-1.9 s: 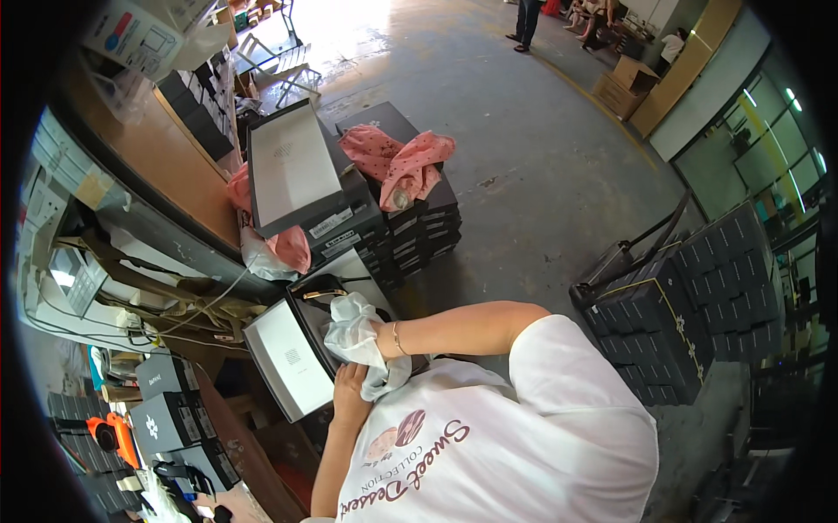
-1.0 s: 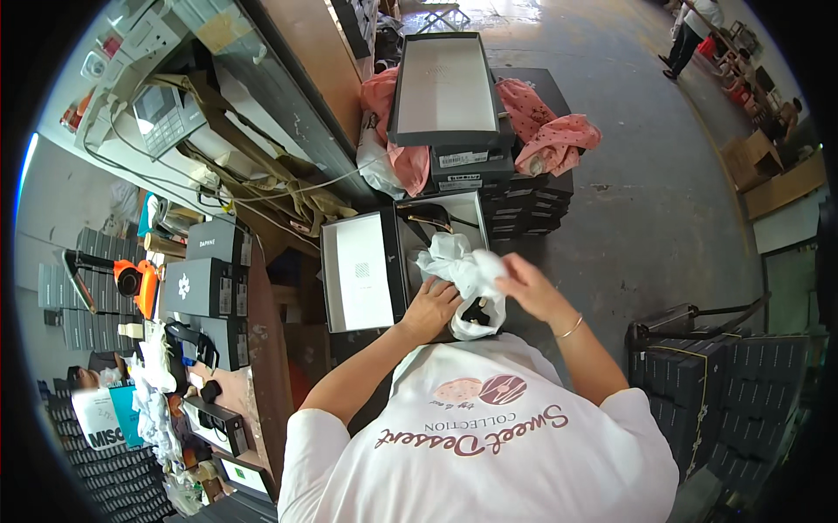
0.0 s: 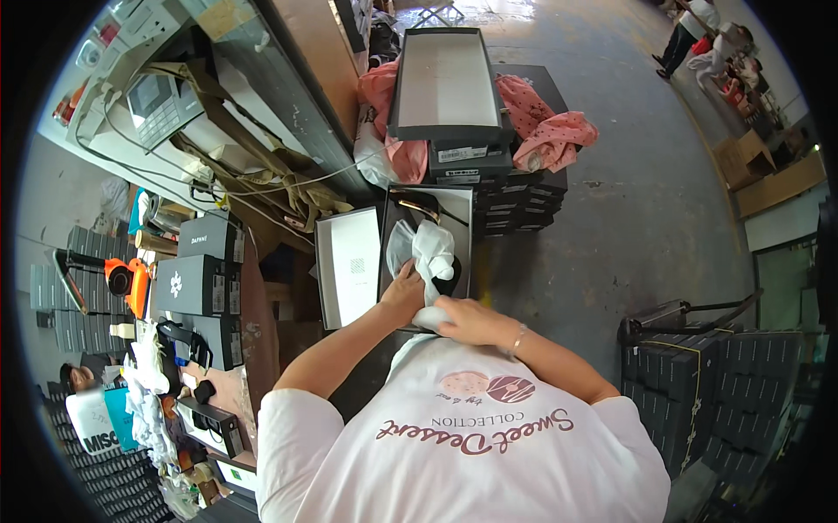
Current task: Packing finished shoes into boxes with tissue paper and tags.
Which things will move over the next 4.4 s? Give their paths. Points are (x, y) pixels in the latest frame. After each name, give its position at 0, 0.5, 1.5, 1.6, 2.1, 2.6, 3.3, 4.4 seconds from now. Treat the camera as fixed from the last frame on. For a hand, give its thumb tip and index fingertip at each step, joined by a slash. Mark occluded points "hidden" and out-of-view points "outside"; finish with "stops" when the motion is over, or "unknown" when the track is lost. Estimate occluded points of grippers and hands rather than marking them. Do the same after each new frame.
white foam shoe insert: (431, 316) (462, 231) hidden hidden (486, 251) (509, 258) hidden hidden
dark gray shoebox lid with white logo: (351, 268) (351, 268) (351, 268) (351, 268) (358, 271) (330, 304) (420, 264) (580, 290)
dark gray shoebox base: (428, 251) (428, 251) (428, 251) (428, 251) (428, 251) (428, 251) (428, 251) (551, 285)
black closed-toe shoe: (446, 275) (451, 279) (463, 269) (456, 273) (446, 281) (446, 281) hidden hidden
left hand: (409, 305)/(416, 291) (446, 341)/(450, 315) (471, 314)/(461, 308) (469, 319)/(465, 304) (395, 302)/(384, 296) (320, 373)/(320, 368) (390, 298)/(381, 288) (525, 324)/(520, 302)
right hand: (444, 323)/(444, 308) (459, 245)/(456, 224) (445, 241)/(451, 235) (440, 239)/(444, 225) (474, 261)/(481, 252) (497, 271)/(500, 260) (454, 268)/(469, 268) (595, 333)/(580, 327)

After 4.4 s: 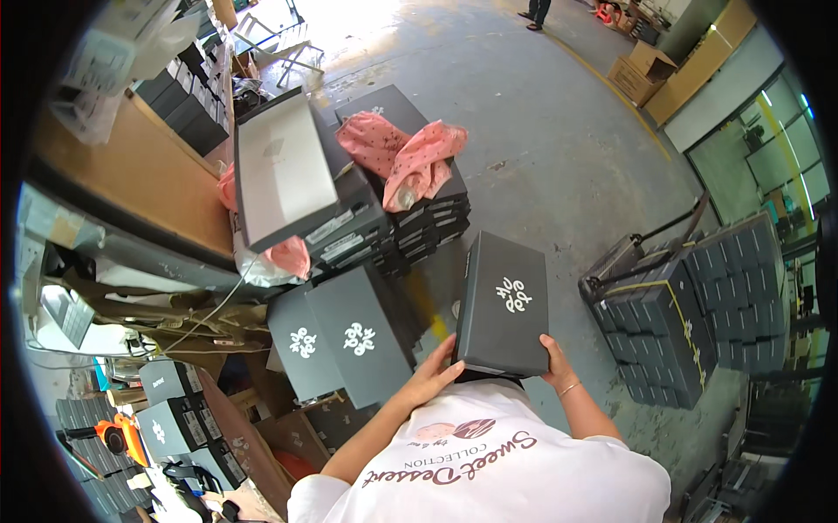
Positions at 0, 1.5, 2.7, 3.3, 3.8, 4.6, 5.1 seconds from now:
white foam shoe insert: hidden (424, 474) (278, 520) outside outside outside outside
left hand: (459, 364)/(450, 339) (457, 493)/(453, 490) (259, 520)/(258, 521) outside outside outside outside
right hand: (541, 333)/(526, 330) (427, 477)/(415, 479) outside/(274, 519) outside outside outside outside

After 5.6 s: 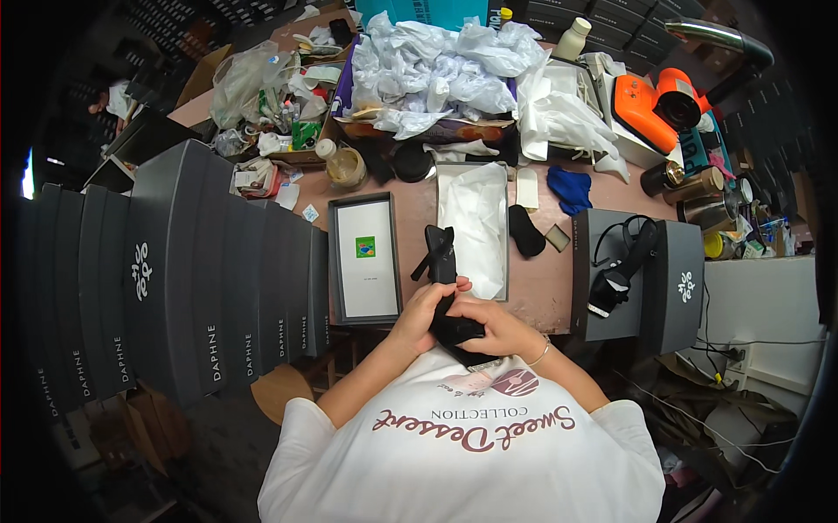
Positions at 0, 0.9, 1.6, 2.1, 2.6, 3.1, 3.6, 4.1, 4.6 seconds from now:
black ankle-strap sandal: (448, 294) (434, 292) (438, 303) (434, 304) (417, 291) (446, 288) (440, 280) (478, 294) (477, 301)
small brown rubber cleaning block: (557, 238) (557, 238) (557, 238) (557, 238) (557, 238) (553, 236) (558, 253) (546, 293) (523, 297)
left hand: (451, 285)/(465, 282) (425, 271)/(444, 259) (434, 306)/(452, 250) (442, 312)/(446, 272) (432, 261)/(421, 262) (445, 298)/(442, 259) (450, 289)/(437, 256) (489, 320)/(484, 279) (481, 329)/(484, 291)
right hand: (461, 346)/(447, 320) (464, 336)/(452, 311) (476, 254)/(453, 241) (465, 246)/(442, 236) (427, 245)/(422, 218) (556, 241)/(560, 229) (553, 261)/(561, 257) (540, 295)/(542, 280) (509, 308)/(522, 293)

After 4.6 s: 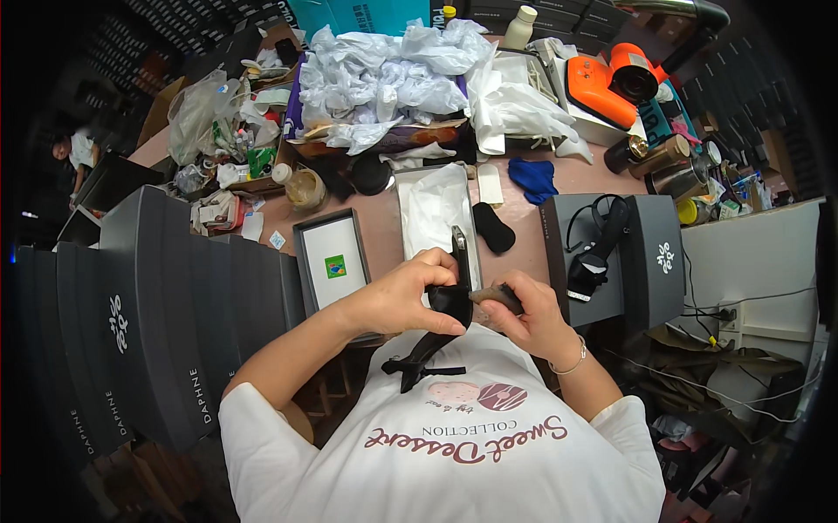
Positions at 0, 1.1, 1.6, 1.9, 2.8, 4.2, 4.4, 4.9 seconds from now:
black ankle-strap sandal: (449, 307) (444, 310) (430, 307) (435, 310) (430, 307) stops
small brown rubber cleaning block: (495, 297) (487, 323) (450, 307) (457, 317) (442, 303) (447, 295) (454, 317) (432, 285)
left hand: (458, 335)/(456, 296) (457, 332)/(453, 308) (445, 332)/(442, 304) (447, 334)/(446, 304) (440, 334)/(441, 300) (443, 322)/(444, 297) stops
right hand: (483, 309)/(494, 292) (477, 326)/(486, 317) (449, 317)/(453, 303) (452, 323)/(459, 310) (444, 313)/(452, 303) (443, 301)/(457, 295) (449, 323)/(461, 316) (433, 298)/(446, 290)

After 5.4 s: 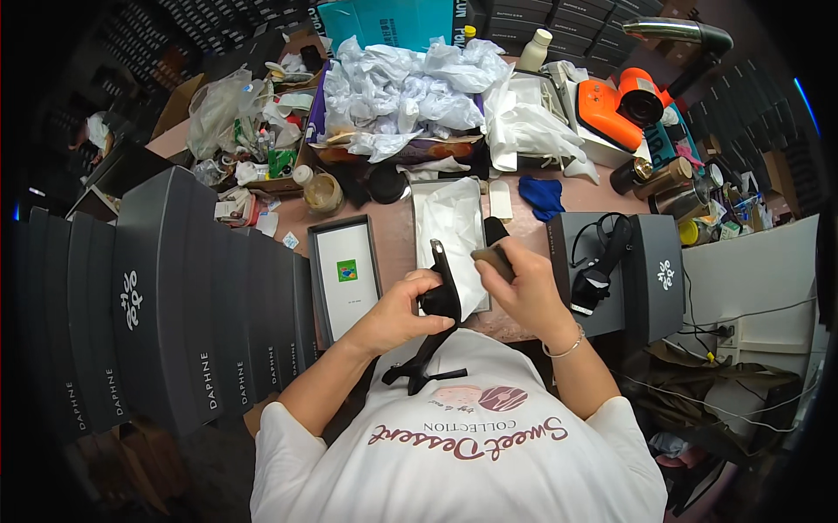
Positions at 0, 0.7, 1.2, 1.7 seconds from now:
black ankle-strap sandal: (440, 307) (441, 307) (434, 292) (430, 284)
small brown rubber cleaning block: (492, 263) (464, 298) (527, 243) hidden
left hand: (452, 324)/(449, 304) (453, 323)/(448, 300) (443, 308)/(439, 285) (439, 286)/(435, 271)
right hand: (482, 268)/(496, 262) (482, 304)/(478, 295) (527, 249)/(533, 244) (498, 196)/(495, 195)

